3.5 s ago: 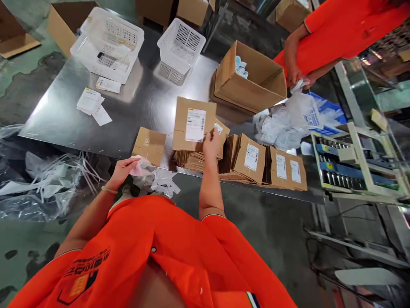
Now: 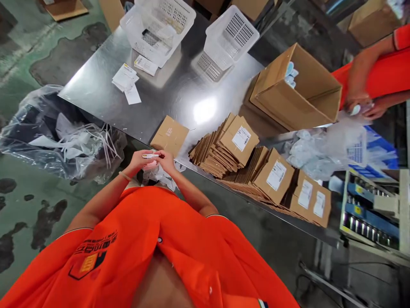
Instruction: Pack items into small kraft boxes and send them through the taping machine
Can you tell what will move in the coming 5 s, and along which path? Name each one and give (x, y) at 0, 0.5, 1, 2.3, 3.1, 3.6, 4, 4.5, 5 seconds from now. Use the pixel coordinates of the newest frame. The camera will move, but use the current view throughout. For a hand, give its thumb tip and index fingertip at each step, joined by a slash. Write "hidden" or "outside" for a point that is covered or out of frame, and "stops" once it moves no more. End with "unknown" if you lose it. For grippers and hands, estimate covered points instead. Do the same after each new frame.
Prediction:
strip of shipping labels: (151, 162) (158, 159) (147, 159) (147, 160) (160, 160) (150, 161) (154, 160) (159, 159) (150, 165)
flat kraft box: hidden hidden hidden (170, 136) (170, 136) (170, 136) (172, 133) (245, 139) (245, 139)
white shipping label: hidden (170, 139) (173, 135) (242, 139) (242, 139) (242, 139) (242, 139) hidden hidden
white shipping label: hidden hidden hidden hidden (170, 139) (172, 135) (172, 133) (246, 138) (246, 138)
left hand: (156, 162)/(153, 154) (165, 163)/(160, 162) (150, 158)/(150, 161) (139, 145)/(141, 143) (168, 162)/(164, 161) (154, 158)/(152, 159) unknown
right hand: (151, 157)/(153, 157) (181, 130)/(180, 130) (166, 132)/(172, 125) (149, 158)/(151, 153) (179, 131)/(180, 132) (170, 136)/(174, 128) (182, 139)/(188, 132) (187, 153)/(190, 150) (152, 155)/(154, 155)

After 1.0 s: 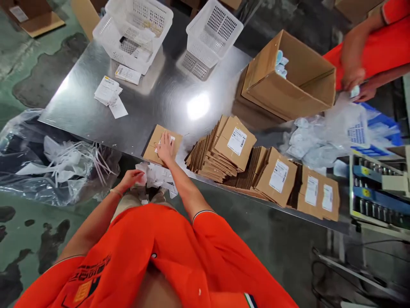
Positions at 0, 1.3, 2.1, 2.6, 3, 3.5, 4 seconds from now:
strip of shipping labels: (141, 175) (140, 177) (154, 173) (145, 176) (147, 176) (152, 176) (144, 182)
flat kraft box: hidden (162, 146) (162, 146) (162, 146) (164, 144) (239, 144) (239, 144)
white shipping label: (166, 144) (237, 142) (237, 142) (237, 142) (237, 142) hidden hidden
white shipping label: hidden hidden (163, 150) (164, 145) (163, 144) (241, 143) (241, 143)
left hand: (144, 174)/(144, 175) (129, 164)/(132, 159) (162, 176)/(159, 173) (148, 172)/(147, 173) unknown
right hand: (157, 143)/(163, 134) (142, 175)/(143, 170) (171, 140)/(172, 140) (162, 146)/(165, 136) (175, 149)/(180, 141) (180, 166)/(183, 162) (144, 171)/(147, 171)

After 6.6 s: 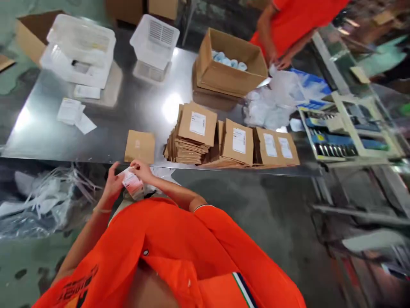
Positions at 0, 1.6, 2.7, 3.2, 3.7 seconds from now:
strip of shipping labels: (133, 182) (128, 169) hidden (150, 142) (128, 146)
flat kraft box: (140, 146) (142, 144) hidden (170, 104) hidden
stack of labeled flat kraft boxes: (190, 137) (190, 137) hidden (178, 124) (145, 119)
left hand: (129, 172)/(125, 166) (132, 159)/(130, 154) unknown
right hand: (128, 171)/(130, 169) (149, 147)/(157, 142) unknown

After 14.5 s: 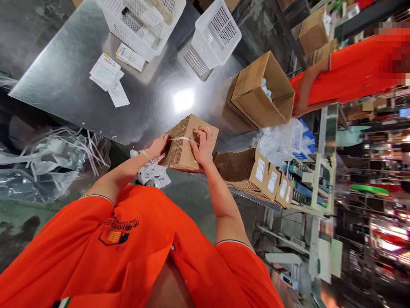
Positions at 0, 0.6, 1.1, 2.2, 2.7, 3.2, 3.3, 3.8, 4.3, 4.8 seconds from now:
strip of shipping labels: (146, 157) (151, 158) (154, 150) (120, 213) (119, 175) (152, 182) (161, 191) (182, 187) (170, 187) (184, 179)
white bundle strap: (180, 139) (177, 137) (179, 127) (59, 159) hidden hidden hidden hidden hidden hidden
white shipping label: hidden hidden hidden hidden hidden hidden hidden (195, 166) (191, 142) (200, 139)
left hand: (168, 145)/(169, 144) (169, 145)/(163, 145) (163, 123)/(159, 125) (128, 201)/(128, 199) (119, 178)/(108, 155) (139, 158)/(136, 147) (163, 184)/(153, 164) (190, 196)/(181, 183) (174, 185)/(170, 181) (190, 174)/(185, 158)
right hand: (189, 139)/(192, 132) (188, 137)/(190, 131) (190, 138)/(191, 137) (80, 164)/(83, 164) (121, 184)/(122, 175) (158, 178)/(160, 173) (162, 177)/(162, 176) (203, 163)/(200, 164) (190, 132)/(197, 115) (213, 148)/(210, 147)

